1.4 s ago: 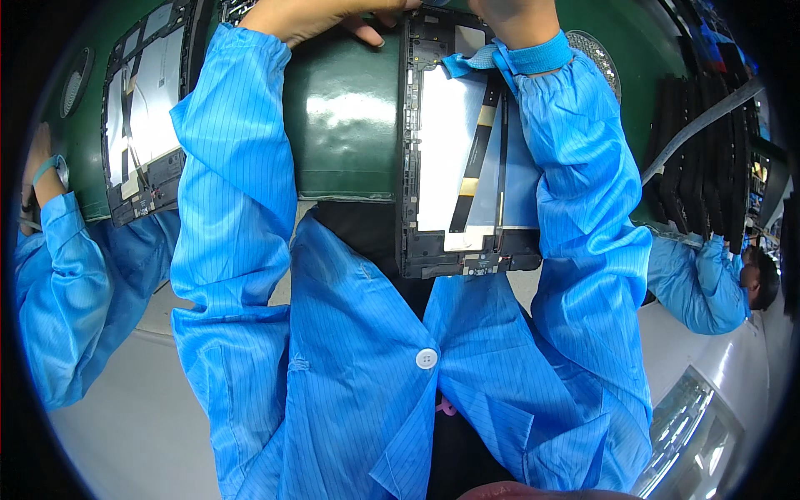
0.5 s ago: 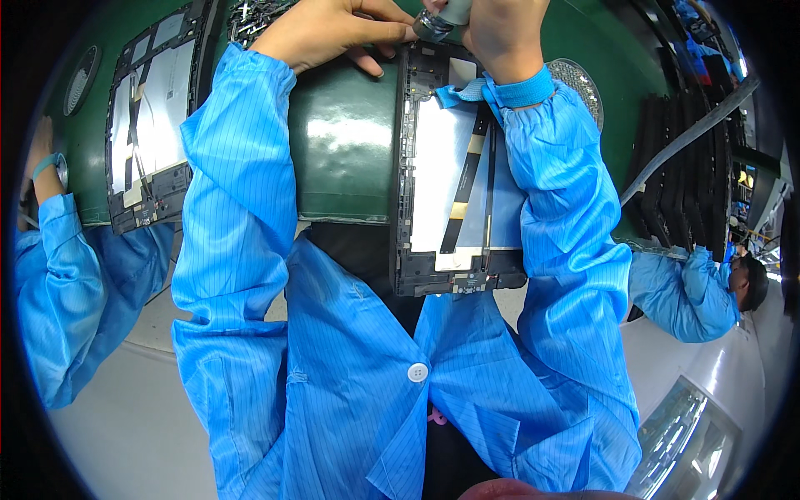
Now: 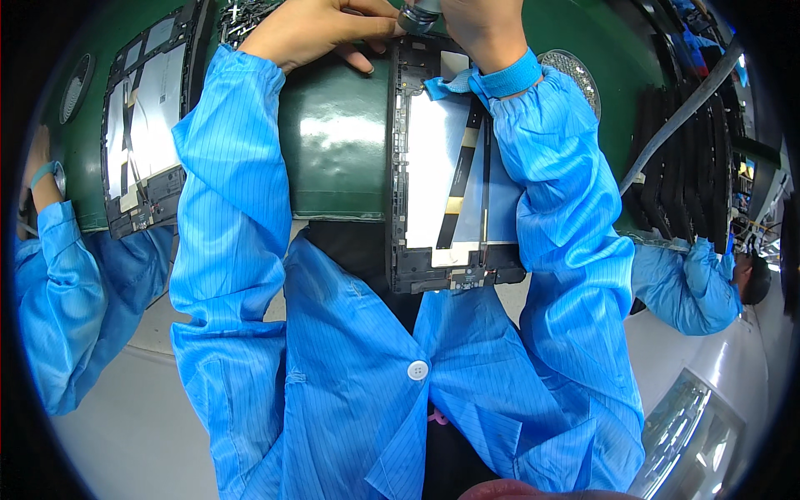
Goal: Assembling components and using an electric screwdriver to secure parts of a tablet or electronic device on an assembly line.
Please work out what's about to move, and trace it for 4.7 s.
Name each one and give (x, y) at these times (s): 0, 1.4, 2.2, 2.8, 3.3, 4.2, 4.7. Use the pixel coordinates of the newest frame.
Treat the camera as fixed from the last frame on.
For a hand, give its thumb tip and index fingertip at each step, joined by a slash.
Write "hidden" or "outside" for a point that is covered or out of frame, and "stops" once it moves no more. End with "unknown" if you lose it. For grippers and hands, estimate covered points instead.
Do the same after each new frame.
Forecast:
pale green electric screwdriver: (425, 12) (683, 49) (703, 95) (634, 71) (613, 71) (595, 74) (596, 72)
open tablet chassis with silver panel: (456, 167) (522, 82) outside stops
left hand: (392, 27)/(395, 35) (414, 187)/(412, 114) outside outside outside outside outside
right hand: outside (662, 18)/outside (691, 66)/(684, 51) (635, 29)/(631, 19) (631, 26)/(613, 24) (621, 25)/(606, 23) (614, 19)/(600, 17)

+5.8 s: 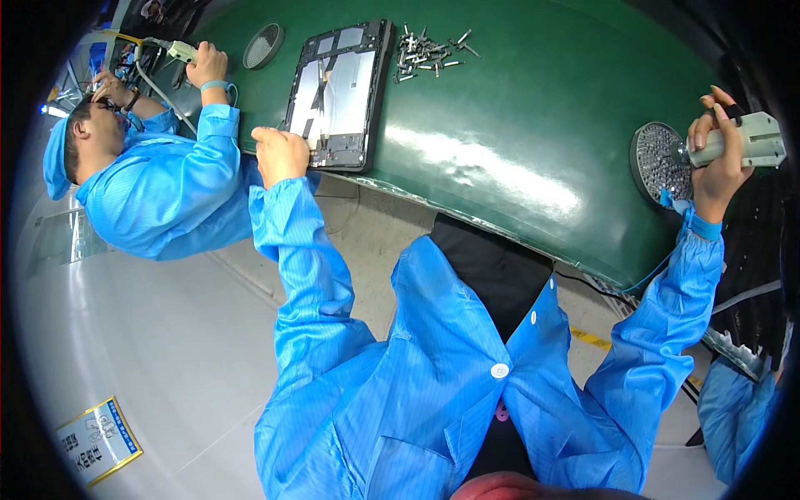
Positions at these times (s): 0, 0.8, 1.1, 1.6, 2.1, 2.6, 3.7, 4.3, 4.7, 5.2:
pale green electric screwdriver: (738, 142) (736, 152) (741, 152) (622, 86) (547, 87) (534, 93) hidden (540, 79) (587, 49) (764, 141)
open tablet chassis with curved black cable: (336, 97) (525, 165) (555, 205) (560, 219) (560, 219) (560, 219) (560, 219) (560, 219) (553, 207) outside
small thin metal bracket: (384, 65) (428, 168) (471, 136) (540, 90) (544, 99) hidden hidden hidden hidden hidden
left hand: (276, 128)/(266, 132) (418, 178)/(418, 174) (463, 229)/(463, 223) (522, 89)/(522, 88) (521, 94)/(527, 91) (513, 86)/(518, 81) (518, 92)/(523, 94) (505, 78)/(503, 77) (506, 242)/(490, 208) outside
right hand: (719, 109)/(708, 85) (728, 114)/(720, 98) (728, 112)/(719, 96) (630, 6)/outside (550, 0)/outside outside outside/(510, 23) (514, 0)/(515, 21) outside (743, 112)/(741, 92)

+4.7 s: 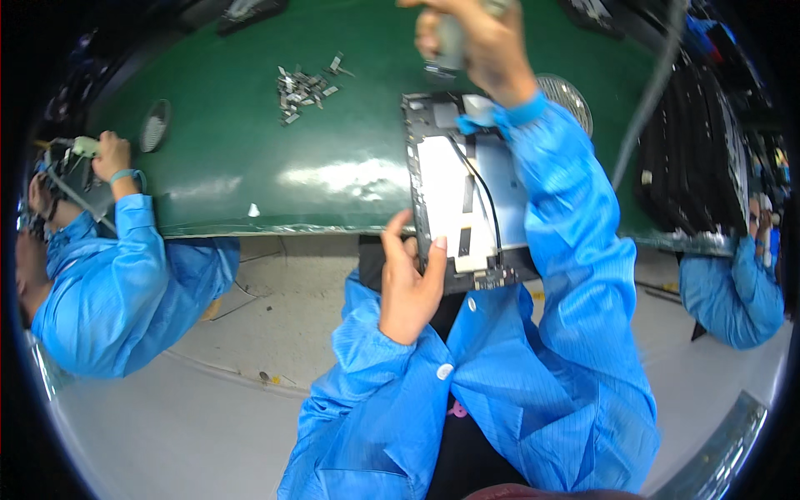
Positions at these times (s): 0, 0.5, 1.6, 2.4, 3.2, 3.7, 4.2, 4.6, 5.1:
pale green electric screwdriver: (458, 35) (657, 52) (615, 35) (645, 52) (634, 51) (580, 81) (539, 76) (534, 83) (529, 86)
open tablet chassis with curved black cable: (469, 194) outside outside stops
open tablet chassis with yellow-taped ribbon: hidden outside outside (408, 142) (435, 177) stops
small thin metal bracket: hidden hidden hidden hidden (321, 81) (356, 60) (400, 38) (372, 23) (374, 24)
left hand: (436, 244)/(409, 217) outside outside (359, 159)/(328, 118) (309, 80)/(313, 68) (303, 46)/(303, 43) (385, 44)/(386, 37) (359, 32)/(359, 26) (362, 31)/(360, 25)
right hand: outside (628, 36)/(621, 17) (588, 34)/(594, 29) (612, 35)/(609, 25) (598, 34)/(592, 17) (576, 27)/(566, 19) (528, 14)/(517, 23) (533, 22)/(519, 31) (528, 22)/(516, 27)

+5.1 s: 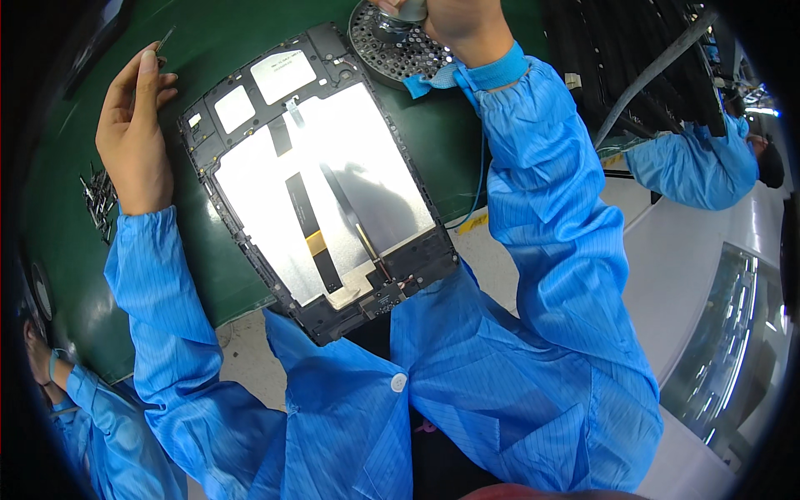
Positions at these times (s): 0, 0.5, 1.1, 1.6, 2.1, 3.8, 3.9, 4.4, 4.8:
pale green electric screwdriver: (405, 11) (402, 3) outside outside (141, 95) (123, 114) (113, 127) (106, 139) (113, 132)
small thin metal bracket: (165, 39) (160, 45) (153, 45) (199, 89) (202, 99) hidden hidden hidden hidden
left hand: (150, 59)/(154, 50) (147, 60)/(152, 47) (138, 68)/(143, 57) (169, 111)/(177, 102) (185, 115)/(185, 104) (191, 128)/(185, 112) (187, 129)/(181, 113) (183, 136)/(177, 115) (185, 139)/(175, 120)

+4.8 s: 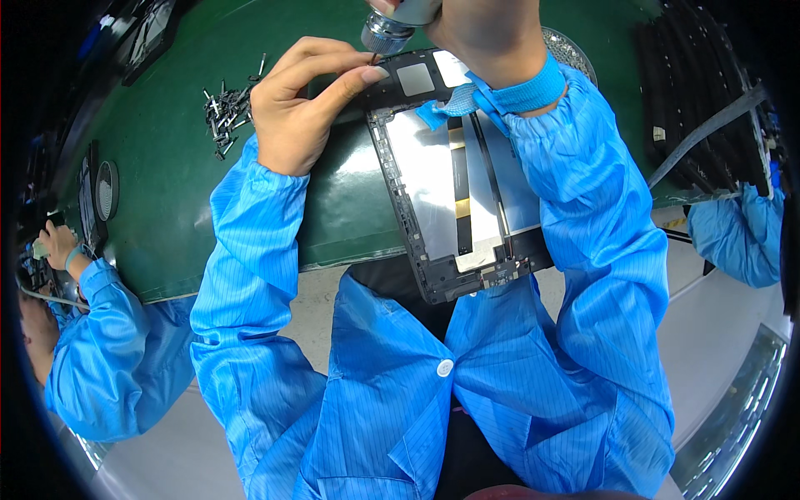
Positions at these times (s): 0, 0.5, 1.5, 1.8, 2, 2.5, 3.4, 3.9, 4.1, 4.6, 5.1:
pale green electric screwdriver: (400, 20) (399, 17) (363, 53) (365, 53) (367, 52) (367, 53) (355, 35) outside outside (646, 2) outside
open tablet chassis with yellow-taped ribbon: (458, 177) (458, 177) (458, 177) (458, 177) (458, 177) (458, 177) (458, 177) (401, 4) outside outside hidden
left hand: (371, 79)/(369, 60) (375, 81)/(370, 50) (354, 69)/(363, 67) (354, 65)/(363, 64) (357, 65)/(364, 65) (353, 62)/(360, 61) (390, 152)/(341, 109) (384, 110)/(352, 61) outside outside outside

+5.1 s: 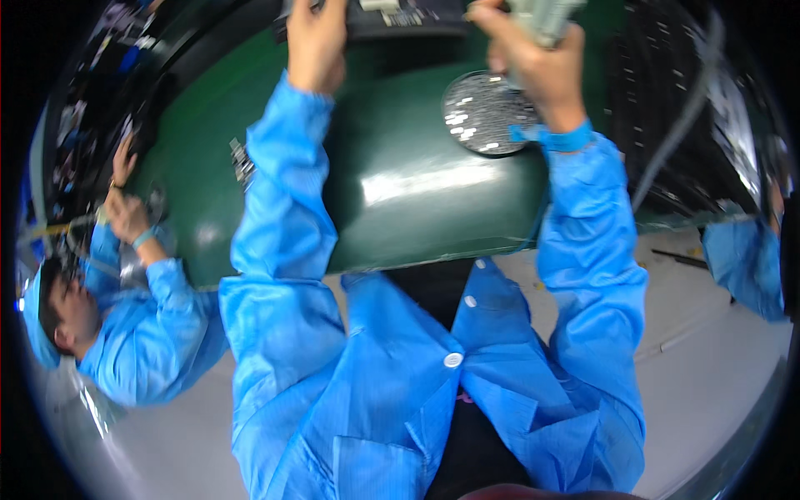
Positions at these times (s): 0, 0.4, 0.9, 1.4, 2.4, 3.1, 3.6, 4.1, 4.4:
pale green electric screwdriver: (540, 20) (542, 20) (540, 32) (485, 81) (481, 94) (481, 90) (533, 54) (528, 59) (506, 78)
open tablet chassis with silver panel: (388, 12) (379, 178) (405, 184) stops
small thin metal bracket: hidden (268, 129) (277, 125) (322, 78) (308, 72) (306, 72) (341, 100) stops
left hand: outside (353, 226)/(328, 187) (275, 134)/(271, 128) (306, 82)/(309, 70) (297, 82)/(296, 69) (296, 82)/(296, 69) (329, 102)/(334, 91) (331, 101)/(336, 91) (325, 103)/(324, 95)
right hand: (474, 10)/(474, 15) (492, 13)/(480, 9) (478, 14)/(476, 13) (455, 27)/(452, 40) (459, 26)/(453, 39) (456, 30)/(452, 31) (501, 8)/(484, 15) (494, 16)/(479, 25) (488, 14)/(476, 16)

